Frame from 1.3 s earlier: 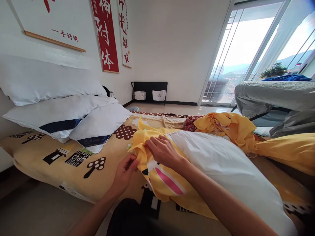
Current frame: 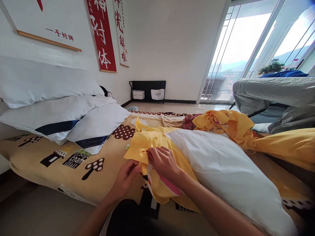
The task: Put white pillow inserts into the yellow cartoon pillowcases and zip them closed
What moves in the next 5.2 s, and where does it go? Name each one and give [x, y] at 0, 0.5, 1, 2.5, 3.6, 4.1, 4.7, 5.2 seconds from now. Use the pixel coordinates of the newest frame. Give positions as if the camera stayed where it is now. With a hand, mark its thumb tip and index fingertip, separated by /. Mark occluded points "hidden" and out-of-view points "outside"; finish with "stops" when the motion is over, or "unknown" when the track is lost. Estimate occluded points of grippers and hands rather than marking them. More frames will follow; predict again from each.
yellow cartoon pillowcase: [160, 146] [158, 151] [158, 150] [155, 158] [157, 159] [159, 157] [160, 156] [159, 154]
left hand: [139, 166]/[141, 171] [144, 161]/[143, 163] [141, 161]/[139, 161] unknown
right hand: [149, 152]/[151, 157] [149, 162]/[148, 164] [148, 162]/[148, 163] [152, 184]/[151, 188] [155, 186]/[155, 191] [147, 173]/[153, 178] [146, 168]/[155, 176] [149, 161]/[151, 171]

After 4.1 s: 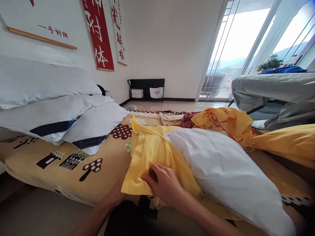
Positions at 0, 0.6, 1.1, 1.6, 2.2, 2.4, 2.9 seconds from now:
yellow cartoon pillowcase: [157, 157] [159, 156] [158, 154] [158, 158] [158, 161] [159, 162] [157, 168]
left hand: [138, 174]/[143, 168] [142, 178]/[139, 182] [142, 184]/[140, 188] [130, 168]/[129, 171] [139, 173]/[135, 168] [135, 171]/[131, 166] [129, 170]/[130, 168]
right hand: [145, 174]/[152, 178] [144, 169]/[153, 177] [147, 162]/[150, 171] [140, 172]/[150, 179] [133, 189]/[139, 183] [136, 186]/[137, 184] [132, 200]/[133, 198]

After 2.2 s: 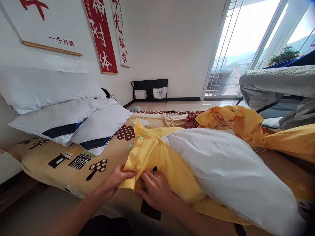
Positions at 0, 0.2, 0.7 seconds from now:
yellow cartoon pillowcase: [160, 161] [161, 162] [159, 168]
left hand: [140, 172]/[137, 168] [136, 171]/[133, 167] [131, 170]/[132, 168]
right hand: [136, 189]/[141, 183] [139, 186]/[139, 184] [135, 200]/[136, 198]

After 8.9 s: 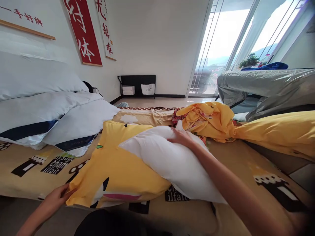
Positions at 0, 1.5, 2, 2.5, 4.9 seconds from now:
yellow cartoon pillowcase: [118, 167] [111, 154] [124, 140] [135, 129] [147, 168]
white pillow insert: [175, 161] [191, 163] [185, 122] [145, 169] [177, 210]
left hand: [78, 189]/[71, 196] [157, 128]/[151, 134] unknown
right hand: [168, 137]/[172, 125] [217, 159]/[224, 136] [194, 131]/[197, 117] [151, 171]/[143, 160] [241, 184]/[221, 179]

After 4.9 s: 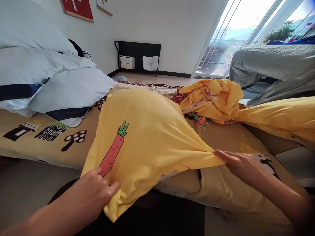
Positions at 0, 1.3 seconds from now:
yellow cartoon pillowcase: [143, 141] [150, 66]
left hand: [93, 192]/[105, 195] [131, 106]/[131, 107]
right hand: [232, 158]/[213, 154] [203, 94]/[198, 98]

